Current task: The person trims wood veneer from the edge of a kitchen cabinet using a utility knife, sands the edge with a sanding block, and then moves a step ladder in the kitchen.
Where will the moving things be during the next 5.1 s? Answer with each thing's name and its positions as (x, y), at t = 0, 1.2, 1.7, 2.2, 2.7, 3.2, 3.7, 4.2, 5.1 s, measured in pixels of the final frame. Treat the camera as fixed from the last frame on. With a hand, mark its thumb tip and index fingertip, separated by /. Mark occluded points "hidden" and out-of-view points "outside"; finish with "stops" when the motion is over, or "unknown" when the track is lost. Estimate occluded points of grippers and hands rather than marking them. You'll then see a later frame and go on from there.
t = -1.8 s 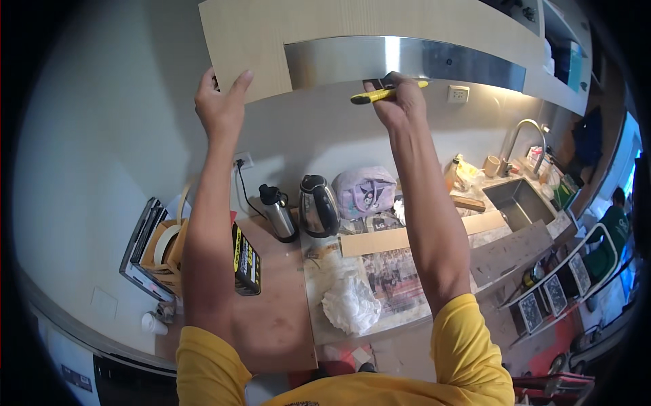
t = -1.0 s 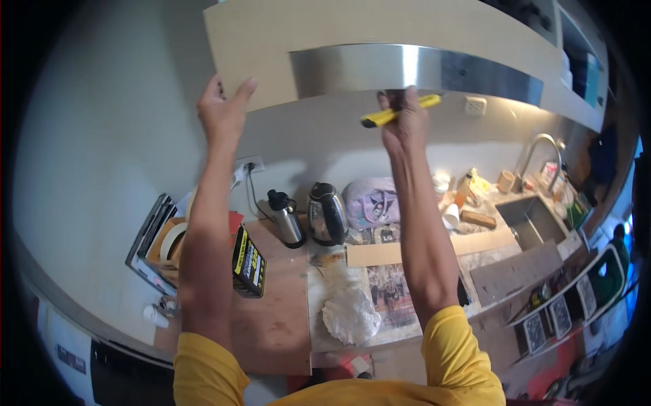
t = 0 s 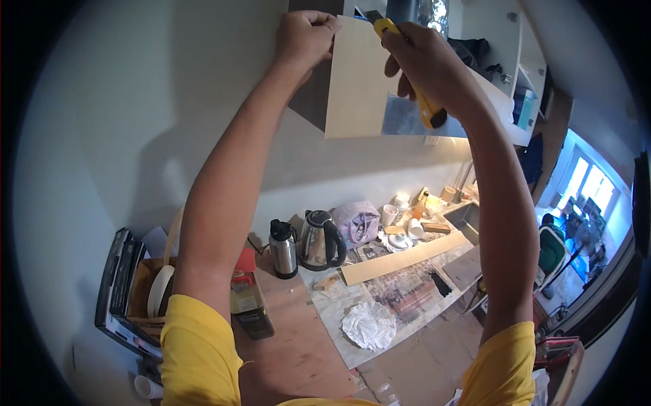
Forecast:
yellow utility knife: (407, 67) (388, 56) (393, 53) (385, 47) (392, 43) (392, 20) (385, 45) (393, 54) (381, 60)
left hand: (341, 22)/(337, 25) (324, 9)/(318, 15) (327, 6)/(320, 15) (305, 46)/(309, 47) (309, 107)/(319, 108) (284, 70)/(290, 81) (348, 12)/(339, 18) (323, 28)/(319, 31) (350, 15)/(342, 27)
right hand: (392, 41)/(392, 56) (364, 52)/(373, 51) (368, 55)/(380, 51) (353, 39)/(365, 48) (356, 20)/(374, 37) (365, 8)/(372, 7) (356, 20)/(366, 35) (364, 50)/(375, 43) (347, 43)/(357, 53)

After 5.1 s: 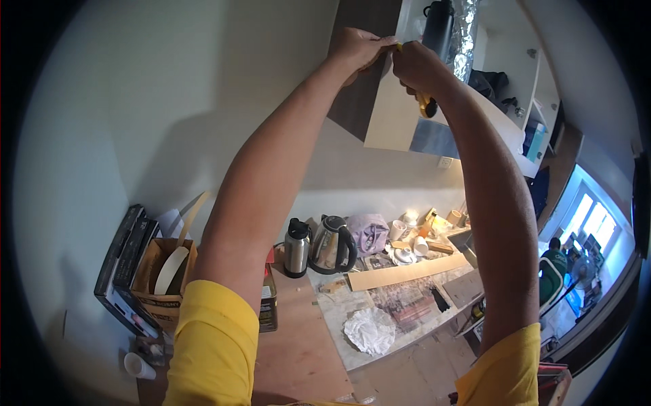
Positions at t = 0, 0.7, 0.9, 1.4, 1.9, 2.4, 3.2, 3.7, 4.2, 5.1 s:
yellow utility knife: (416, 83) (415, 84) (417, 83) (418, 82) (448, 83) (416, 87) (419, 84) (420, 89) (418, 88) (421, 97)
left hand: (395, 40)/(386, 49) (389, 39)/(382, 42) (387, 36)/(383, 42) (388, 34)/(385, 40) (387, 42)/(378, 45) (387, 37)/(383, 46) (387, 37)/(387, 43) (387, 49)/(383, 55) (374, 47)/(374, 55) (376, 56)/(392, 45)
right hand: (388, 65)/(396, 74) (398, 69)/(397, 74) (400, 81)/(405, 80) (389, 69)/(394, 76) (425, 65)/(430, 67) (400, 69)/(401, 79) (399, 72)/(403, 85) (393, 72)/(406, 86) (400, 86)/(405, 83) (412, 70)/(411, 88)

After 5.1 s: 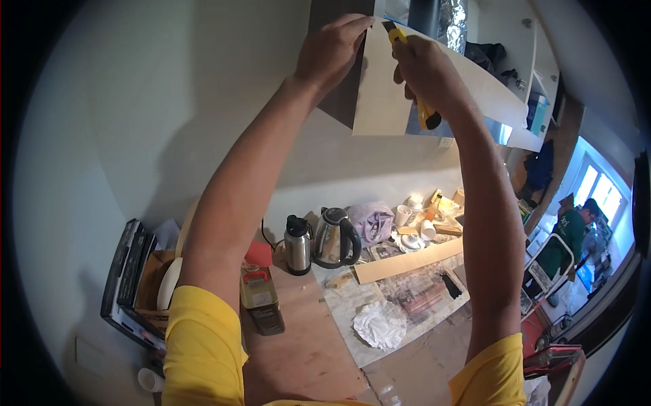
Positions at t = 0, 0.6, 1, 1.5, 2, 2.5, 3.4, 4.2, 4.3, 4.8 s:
yellow utility knife: (413, 75) (407, 70) (414, 70) (412, 73) (415, 74) (411, 80) (405, 82) (414, 96) (413, 92) (405, 105)
thin veneer offcut strip: (364, 46) (368, 42) (372, 47) (371, 46) (374, 51) (374, 58) (370, 63) (373, 71) (370, 67) (367, 68)
left hand: (357, 34)/(374, 20) (365, 30)/(365, 30) (365, 34)/(367, 33) (363, 45)/(363, 44) (364, 50)/(362, 53) (358, 58)/(359, 59) (355, 75)/(359, 66) (350, 91)/(357, 82) (345, 90)/(352, 82) (347, 97)/(354, 88)
right hand: (399, 45)/(401, 66) (380, 44)/(389, 63) (383, 41)/(393, 62) (381, 52)/(390, 62) (381, 46)/(398, 66) (380, 47)/(395, 72) (380, 69)/(391, 86) (380, 73)/(394, 86) (383, 70)/(398, 85) (378, 72)/(391, 97)

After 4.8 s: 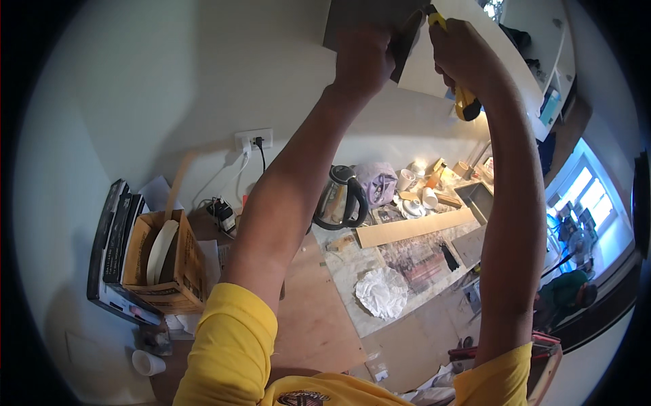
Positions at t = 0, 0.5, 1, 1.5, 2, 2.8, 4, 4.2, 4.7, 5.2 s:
yellow utility knife: (454, 66) (448, 76) (449, 76) (499, 144) (475, 118) (441, 84) (439, 96) (441, 96) (439, 102) (432, 111)
thin veneer offcut strip: (412, 20) (405, 31) (400, 30) (403, 19) (407, 5) (410, 28) (403, 43) (401, 47) (395, 57) (392, 63)
left hand: (385, 46)/(395, 38) (374, 64)/(385, 53) (371, 63)/(379, 52) (422, 3)/outside (394, 23)/outside (398, 33)/(401, 30) (380, 64)/(386, 59) (378, 66)/(383, 60) (379, 71)/(383, 64) (376, 79)/(380, 72)
right hand: (430, 26)/(439, 55) (421, 54)/(429, 56) (435, 48)/(439, 56) (510, 114)/(493, 124) (478, 79)/(467, 99) (429, 50)/(432, 62) (422, 63)/(428, 74) (423, 65)/(424, 76) (421, 71)/(422, 80) (415, 76)/(423, 87)

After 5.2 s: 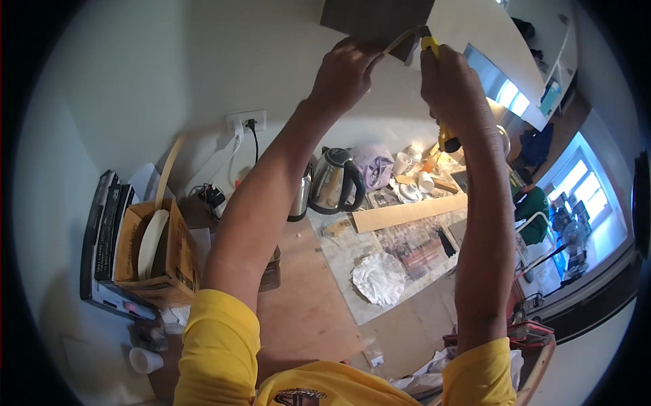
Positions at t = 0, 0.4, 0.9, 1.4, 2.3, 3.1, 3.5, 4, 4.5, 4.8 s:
yellow utility knife: (438, 93) (435, 96) (435, 97) (426, 108) (419, 107) (378, 270) (374, 272) (379, 273) stops
thin veneer offcut strip: (396, 43) (395, 43) (389, 55) (381, 66) (373, 76) (342, 261) (347, 282) (423, 275) (471, 273) (481, 280)
left hand: (378, 58)/(383, 51) (370, 65)/(379, 55) (373, 74)/(374, 69) (367, 83)/(367, 82) (357, 100)/(355, 95) (336, 267)/(332, 256) (338, 289)/(335, 287) (417, 283)/(415, 285) (359, 261)/(351, 256) (364, 293)/(360, 290)
right hand: (423, 56)/(430, 68) (423, 59)/(428, 71) (419, 61)/(425, 76) (416, 73)/(423, 84) (411, 78)/(417, 87) (378, 258)/(380, 259) (374, 273)/(377, 262) (428, 267)/(421, 266) (481, 266)/(478, 268) (485, 282)/(488, 278)

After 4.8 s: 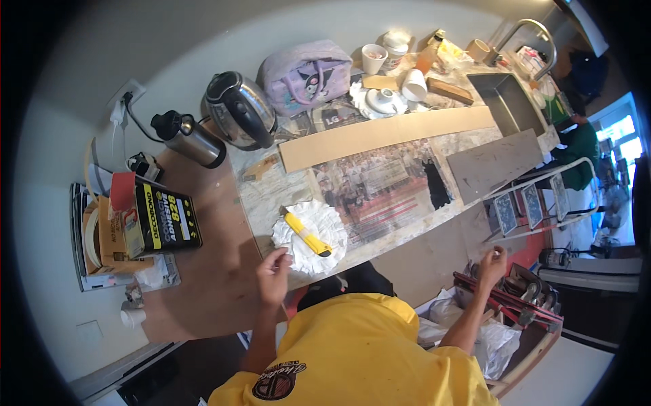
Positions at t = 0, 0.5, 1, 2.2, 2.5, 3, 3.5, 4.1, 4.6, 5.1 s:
thin veneer offcut strip: (487, 247) (473, 197) (451, 170) (430, 126) (475, 156) (536, 148) (534, 147) (529, 146) (507, 141) hidden
long light wood veneer sheet: (397, 129) (397, 129) (416, 126) (437, 173) (434, 168) (439, 169) (421, 165) stops
black sanding block: hidden hidden hidden (550, 116) (550, 116) (550, 116) (544, 119) (533, 123) (506, 142) (503, 115)
left hand: (288, 256)/(288, 250) (295, 241)/(291, 236) (330, 157)/(323, 128) (358, 186)/(354, 177) (389, 196)/(388, 186) (439, 186)/(437, 178) (493, 188)/(490, 183) (418, 263)/(414, 259) (384, 304)/(376, 300) (435, 269)/(423, 262)
right hand: (491, 252)/(497, 247) (487, 197)/(486, 193) (458, 178)/(458, 170) (435, 149)/(434, 141) (482, 165)/(481, 161) (541, 129)/(544, 128) (543, 124)/(545, 122) (534, 125)/(535, 119) (512, 139)/(509, 136) (507, 114)/(504, 107)

